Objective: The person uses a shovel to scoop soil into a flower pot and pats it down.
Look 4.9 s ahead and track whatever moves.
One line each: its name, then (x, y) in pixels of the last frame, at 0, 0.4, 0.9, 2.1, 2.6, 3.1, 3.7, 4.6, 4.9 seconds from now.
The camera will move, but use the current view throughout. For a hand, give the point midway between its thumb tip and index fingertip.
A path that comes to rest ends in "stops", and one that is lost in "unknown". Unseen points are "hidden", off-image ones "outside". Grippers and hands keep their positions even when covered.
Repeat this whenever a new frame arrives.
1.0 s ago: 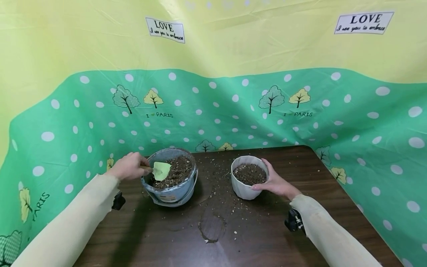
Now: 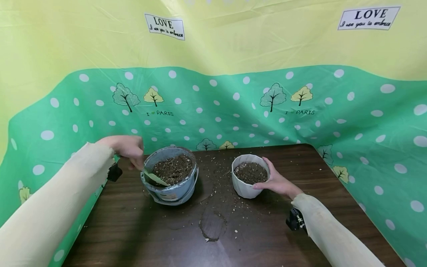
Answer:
small green shovel with wooden handle: (151, 176) (160, 171) (158, 168) (213, 160) (223, 161) (223, 157) (193, 145) (156, 161) (153, 166)
left hand: (141, 166) (158, 170) (154, 169) (208, 161) (223, 163) (220, 158) (187, 149) (147, 162) (145, 164)

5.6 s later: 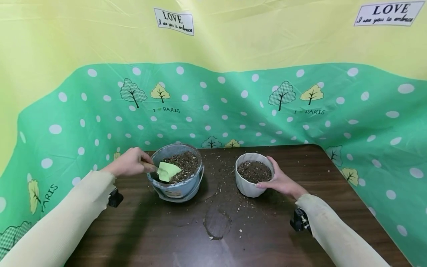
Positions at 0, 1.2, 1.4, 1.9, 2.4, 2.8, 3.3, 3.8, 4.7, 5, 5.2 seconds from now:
small green shovel with wooden handle: (163, 171) (170, 160) (177, 157) (209, 153) (230, 154) (239, 157) (247, 167) (249, 170) (245, 160) (253, 168) (250, 172)
left hand: (160, 170) (165, 163) (172, 159) (205, 156) (228, 156) (236, 158) (244, 167) (247, 167) (248, 161) (253, 168) (249, 169)

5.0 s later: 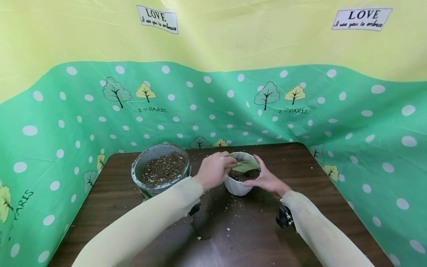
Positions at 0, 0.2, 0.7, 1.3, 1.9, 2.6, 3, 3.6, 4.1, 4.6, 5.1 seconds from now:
small green shovel with wooden handle: (240, 166) (237, 170) (219, 158) (174, 144) (144, 155) (150, 167) (155, 164) (154, 157) (171, 151) (204, 153) (227, 163)
left hand: (240, 166) (236, 168) (217, 157) (169, 146) (139, 156) (148, 166) (152, 165) (149, 159) (167, 153) (202, 155) (227, 164)

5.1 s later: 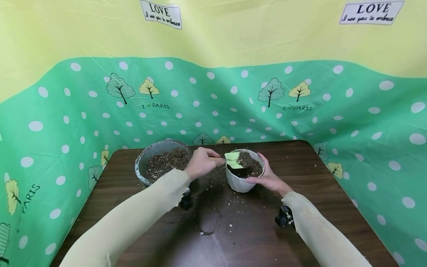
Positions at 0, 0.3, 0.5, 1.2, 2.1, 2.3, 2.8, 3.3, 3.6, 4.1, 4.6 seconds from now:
small green shovel with wooden handle: (231, 160) (236, 164) (238, 165) (235, 165) (226, 160) (224, 157) (196, 145) (159, 142) (151, 146) (148, 154) (150, 163)
left hand: (230, 161) (238, 166) (240, 167) (236, 168) (226, 158) (222, 154) (192, 145) (155, 144) (145, 147) (147, 154) (149, 163)

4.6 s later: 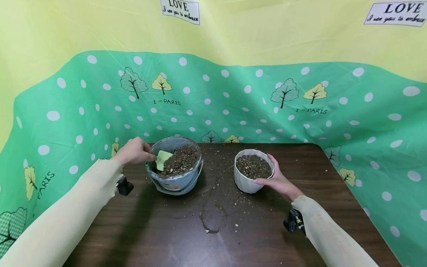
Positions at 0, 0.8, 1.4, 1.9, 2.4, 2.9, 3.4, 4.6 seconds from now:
small green shovel with wooden handle: (161, 159) (160, 158) (167, 155) (174, 151) (196, 148) (223, 150) (239, 161) (240, 165)
left hand: (159, 159) (157, 158) (164, 156) (171, 151) (194, 150) (221, 151) (238, 162) (242, 165)

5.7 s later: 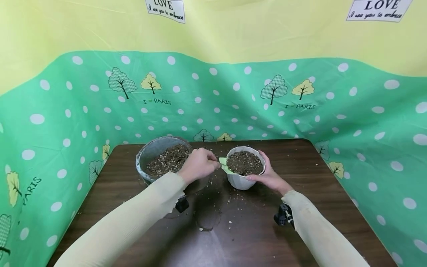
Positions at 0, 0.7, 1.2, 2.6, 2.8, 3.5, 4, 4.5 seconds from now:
small green shovel with wooden handle: (223, 165) (220, 161) (229, 156) (156, 142) (164, 140) (159, 148) (154, 158) (156, 161)
left hand: (224, 165) (219, 160) (229, 155) (150, 142) (157, 140) (155, 148) (150, 160) (154, 161)

